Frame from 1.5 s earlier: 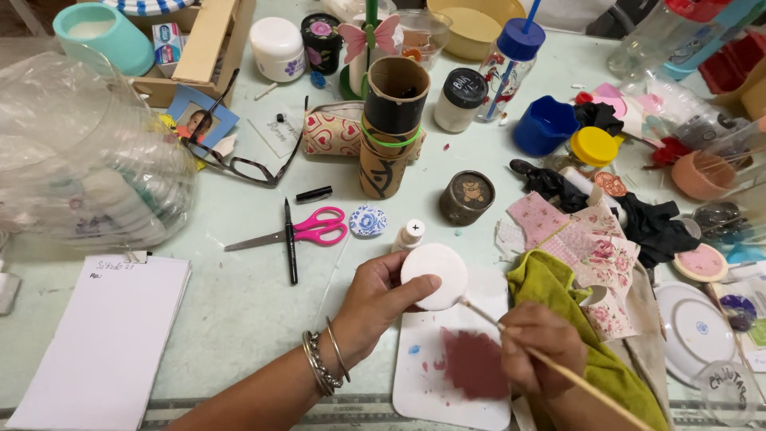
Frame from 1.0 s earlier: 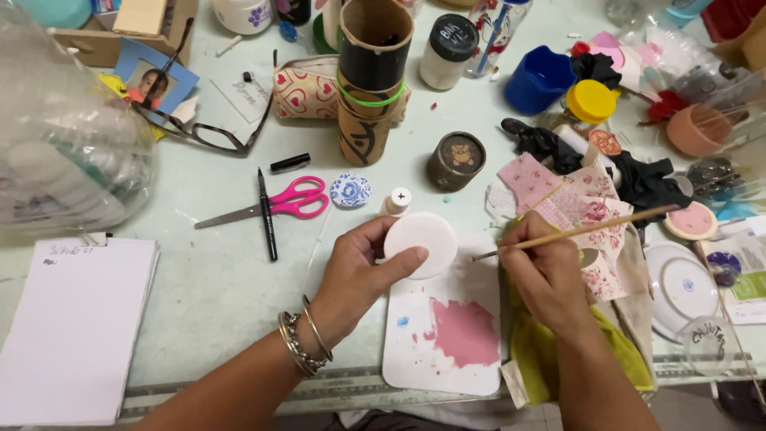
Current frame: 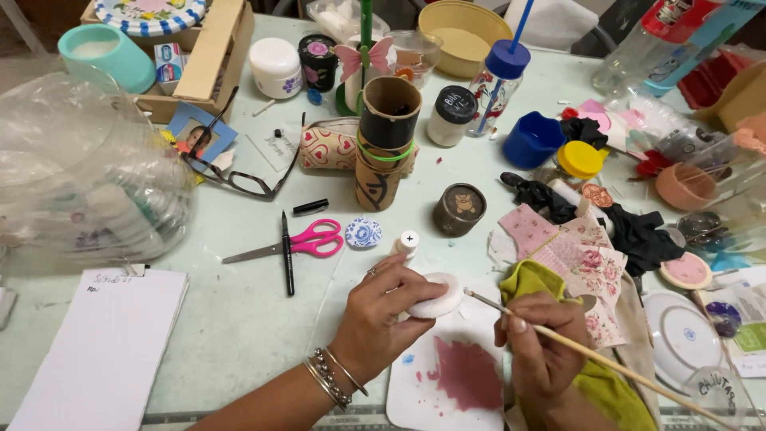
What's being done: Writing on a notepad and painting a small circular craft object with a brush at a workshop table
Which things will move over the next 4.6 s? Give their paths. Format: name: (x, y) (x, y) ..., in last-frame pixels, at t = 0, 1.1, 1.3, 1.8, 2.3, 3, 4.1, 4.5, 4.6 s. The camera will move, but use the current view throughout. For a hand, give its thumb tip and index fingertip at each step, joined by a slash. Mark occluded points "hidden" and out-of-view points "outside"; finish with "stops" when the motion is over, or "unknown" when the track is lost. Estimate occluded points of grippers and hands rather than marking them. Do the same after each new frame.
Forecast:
long wooden paintbrush: (598, 357) (568, 360) (543, 375) (545, 378) (586, 354) (597, 352) (604, 320) (530, 289) (544, 291)
right hand: (519, 318)/(525, 315) (508, 328)/(516, 326) (491, 349)/(503, 346) (491, 349)/(500, 347) (504, 330)/(516, 333) (515, 322)/(528, 326) (514, 308)/(523, 312) (485, 303)/(487, 306) (485, 305)/(487, 307)

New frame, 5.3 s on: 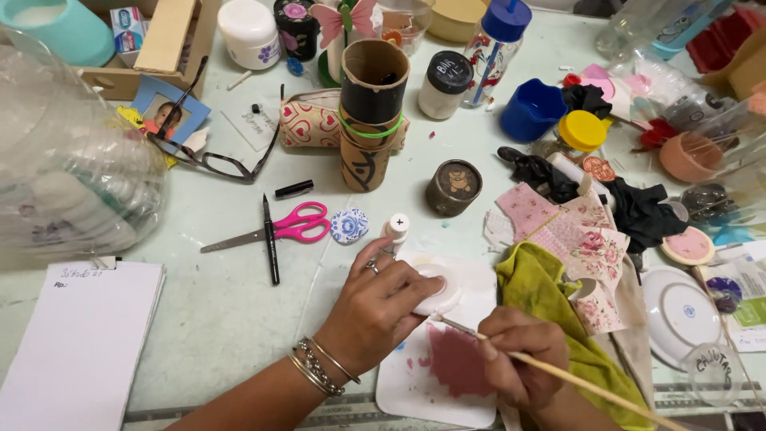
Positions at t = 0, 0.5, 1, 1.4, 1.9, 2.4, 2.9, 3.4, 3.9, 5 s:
long wooden paintbrush: (560, 374) (563, 368) (611, 328) (607, 365) (598, 358) (612, 346) (582, 355) (522, 378) (544, 370) (520, 374)
left hand: (423, 299)/(440, 281) (427, 301)/(440, 284) (430, 298)/(443, 287) (431, 300)/(440, 284) (432, 301)/(439, 288) (433, 301)/(438, 287) (430, 303)/(436, 285) (422, 306)/(436, 292) (427, 304)/(433, 290) (416, 306)/(426, 289)
right hand: (490, 348)/(504, 343) (496, 336)/(508, 338) (522, 300)/(535, 305) (514, 334)/(532, 334) (514, 314)/(530, 319) (520, 307)/(534, 314) (507, 316)/(521, 320) (471, 360)/(481, 353) (489, 343)/(503, 345) (468, 352)/(481, 347)

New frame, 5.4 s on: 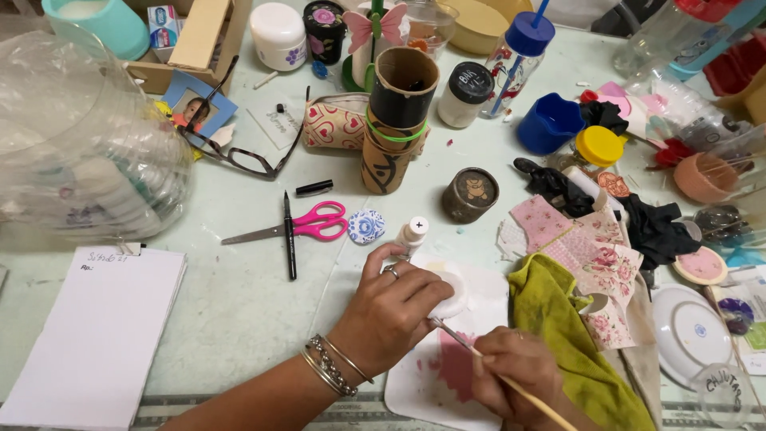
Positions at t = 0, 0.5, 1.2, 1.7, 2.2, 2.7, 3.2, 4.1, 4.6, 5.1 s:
long wooden paintbrush: (510, 381) (613, 360) (552, 364) (564, 361) (531, 381) (521, 376) (543, 356) (556, 355) (520, 362) (539, 360)
left hand: (429, 304)/(447, 292) (453, 313)/(451, 296) (452, 313)/(453, 298) (449, 309)/(447, 292) (445, 293)/(436, 280) (444, 288)/(429, 277) (445, 290)/(429, 277) (448, 298)/(439, 276) (454, 312)/(449, 288) (452, 304)/(444, 280)
right hand: (473, 372)/(495, 359) (550, 324)/(568, 327) (510, 336)/(516, 327) (515, 328)/(522, 324) (486, 354)/(490, 352) (471, 348)/(469, 351) (509, 325)/(520, 320) (539, 347)/(550, 335) (491, 340)/(494, 328) (513, 335)/(519, 327)

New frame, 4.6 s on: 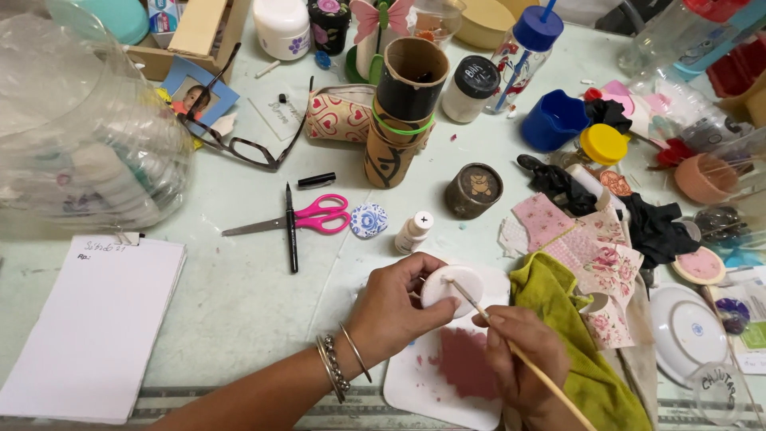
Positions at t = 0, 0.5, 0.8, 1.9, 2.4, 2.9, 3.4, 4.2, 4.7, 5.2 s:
small white round disc: (451, 292) (447, 287) (445, 281) (466, 311) (481, 324) (477, 303) (451, 287) (453, 288) (445, 279) (437, 272)
long wooden paintbrush: (522, 357) (542, 354) (535, 363) (574, 333) (548, 318) (543, 331) (541, 356) (531, 363) (556, 365) (590, 315)
left hand: (457, 306)/(452, 282) (454, 298)/(447, 274) (451, 292)/(440, 274) (455, 310)/(461, 309) (474, 337)/(477, 340) (478, 314)/(459, 286) (456, 296)/(453, 290) (456, 297)/(452, 292) (450, 286)/(443, 281) (436, 277)/(431, 263)
right hand: (493, 334)/(496, 323) (516, 330)/(522, 322) (506, 337)/(511, 330) (546, 311)/(538, 290) (493, 327)/(513, 305) (486, 313)/(525, 302) (516, 343)/(526, 322) (501, 341)/(501, 330) (522, 338)/(523, 332) (535, 297)/(531, 294)

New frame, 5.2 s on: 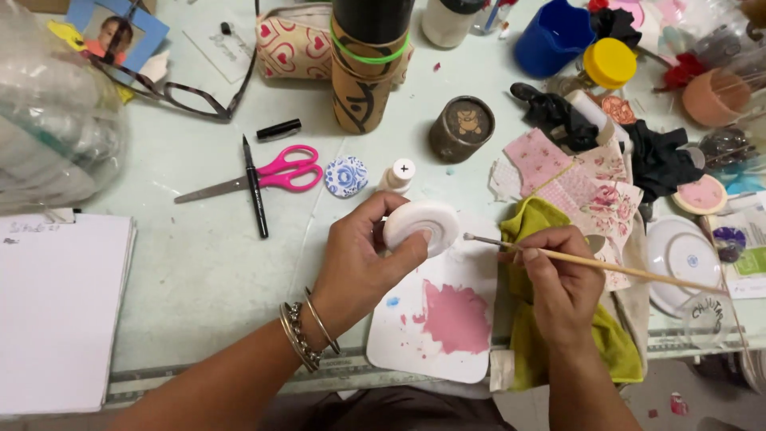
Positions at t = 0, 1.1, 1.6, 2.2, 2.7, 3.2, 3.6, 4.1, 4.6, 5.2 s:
small white round disc: (421, 229) (429, 243) (429, 243) (428, 240) (428, 237) (428, 237) (427, 237) (427, 236) (423, 236) (433, 238)
long wooden paintbrush: (592, 263) (569, 323) (536, 324) (571, 318) (514, 337) (554, 324) (551, 338) (560, 334) (562, 263) (578, 301)
left hand: (421, 235)/(414, 219) (431, 246)/(423, 243) (433, 246)/(424, 243) (431, 242)/(421, 241) (431, 241)/(422, 238) (432, 238)/(423, 236) (431, 237)/(429, 229) (431, 237)/(430, 228) (432, 244)/(427, 235) (439, 249)/(432, 236)
right hand: (531, 248)/(527, 244) (515, 286)/(506, 278) (500, 286)/(498, 280) (499, 293)/(495, 289) (473, 305)/(471, 303) (501, 288)/(488, 297) (489, 299)/(480, 306) (503, 297)/(492, 303) (508, 247)/(509, 258) (533, 264)/(531, 253)

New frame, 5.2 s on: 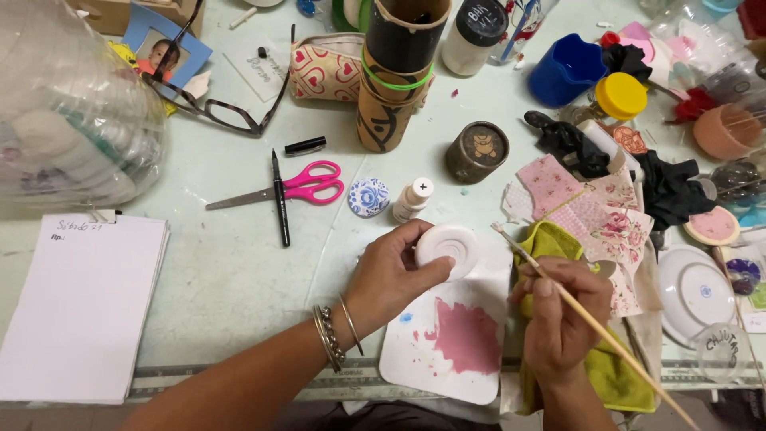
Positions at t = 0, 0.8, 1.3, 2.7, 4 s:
long wooden paintbrush: (586, 318) (539, 344) (542, 346) (532, 339) (546, 346)
right hand: (543, 280)/(541, 270) (494, 311)/(497, 301) (499, 315)/(500, 307) (493, 298)/(494, 293) (496, 307)/(484, 310)

